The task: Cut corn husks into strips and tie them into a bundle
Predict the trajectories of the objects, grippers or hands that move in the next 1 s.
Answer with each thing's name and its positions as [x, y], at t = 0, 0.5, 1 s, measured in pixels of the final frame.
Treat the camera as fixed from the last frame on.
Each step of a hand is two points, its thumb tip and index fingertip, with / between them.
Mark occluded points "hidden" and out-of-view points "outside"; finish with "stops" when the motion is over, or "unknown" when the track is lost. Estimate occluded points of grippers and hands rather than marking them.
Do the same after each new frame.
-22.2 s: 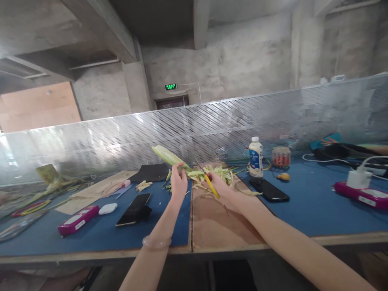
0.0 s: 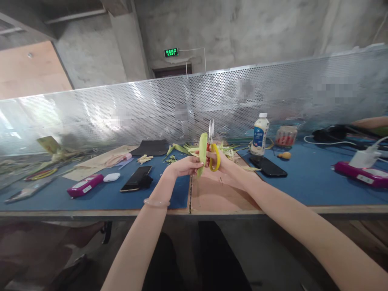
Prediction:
left hand: [205, 163]/[205, 166] [203, 160]/[205, 164] [201, 154]/[206, 158]

